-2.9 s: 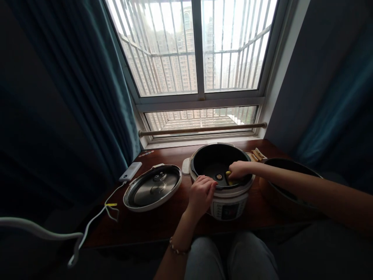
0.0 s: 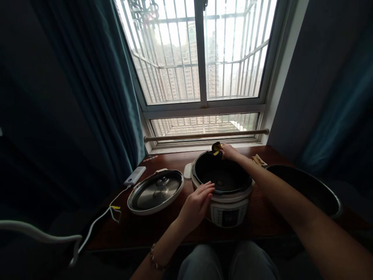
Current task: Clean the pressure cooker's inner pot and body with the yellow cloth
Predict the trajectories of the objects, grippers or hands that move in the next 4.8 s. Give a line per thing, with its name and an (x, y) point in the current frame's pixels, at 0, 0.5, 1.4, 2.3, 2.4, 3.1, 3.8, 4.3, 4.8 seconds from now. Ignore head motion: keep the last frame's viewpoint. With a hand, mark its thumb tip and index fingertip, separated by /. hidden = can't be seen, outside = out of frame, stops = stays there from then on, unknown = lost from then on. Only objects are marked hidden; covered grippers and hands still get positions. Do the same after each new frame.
yellow cloth: (218, 150) (215, 153) (226, 187) (246, 187) (245, 186) (238, 157) (247, 160) (338, 192) (329, 194)
pressure cooker body: (222, 188) (223, 188) (223, 188) (223, 187) (223, 186) (220, 163) (222, 158) stops
left hand: (210, 197)/(218, 191) (218, 157)/(217, 147) (225, 197)/(222, 196) (212, 201)/(193, 183) (214, 199)/(195, 182) (214, 169)/(200, 160) (214, 178)/(204, 169) (263, 190)/(262, 184) (266, 187)/(275, 184)
right hand: (220, 151)/(220, 153) (221, 145)/(218, 145) (258, 208)/(249, 204) (251, 200)/(250, 186) (241, 197)/(239, 184) (237, 163)/(233, 158) (254, 161)/(249, 158) (346, 182)/(353, 194) (326, 188)/(332, 191)

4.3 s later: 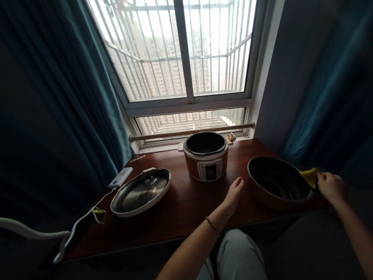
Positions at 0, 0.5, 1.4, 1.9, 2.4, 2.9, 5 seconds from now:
yellow cloth: (310, 177) (302, 180) (248, 188) (234, 175) (238, 189) (235, 190) hidden
black inner pot: (279, 184) (276, 185) (219, 197) (208, 183) (211, 198) (211, 200) (207, 198)
left hand: (244, 181)/(244, 176) (246, 179)/(255, 175) (175, 212)/(187, 198) (170, 196)/(182, 184) (169, 214)/(183, 200) (170, 215)/(182, 202) (204, 228)/(206, 226)
right hand: (316, 168)/(321, 178) (300, 175)/(305, 177) (246, 186)/(248, 182) (234, 174)/(235, 171) (238, 187)/(239, 184) (235, 188)/(236, 185) unknown

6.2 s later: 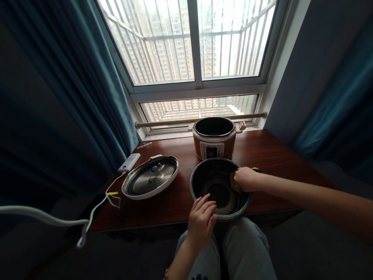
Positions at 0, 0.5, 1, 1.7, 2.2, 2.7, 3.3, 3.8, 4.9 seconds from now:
yellow cloth: (237, 181) (213, 220) (205, 213) (200, 183) (210, 166) (210, 183) (210, 215) (218, 220) (211, 181)
left hand: (216, 215)/(220, 206) (206, 203)/(209, 188) (237, 219)/(232, 215) (201, 188)/(199, 195) (211, 173)/(214, 175) unknown
right hand: (242, 184)/(243, 188) (214, 211)/(215, 218) (243, 196)/(235, 190) (246, 198)/(238, 200) (246, 199)/(240, 203) (246, 199)/(239, 202) (247, 199)/(239, 202) (218, 198)/(216, 201) unknown

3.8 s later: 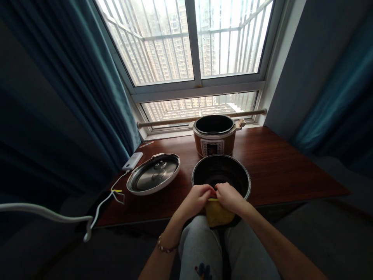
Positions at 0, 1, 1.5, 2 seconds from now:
yellow cloth: (219, 212) (212, 177) (210, 165) (233, 194)
left hand: (210, 191)/(216, 196) (197, 188)/(193, 178) stops

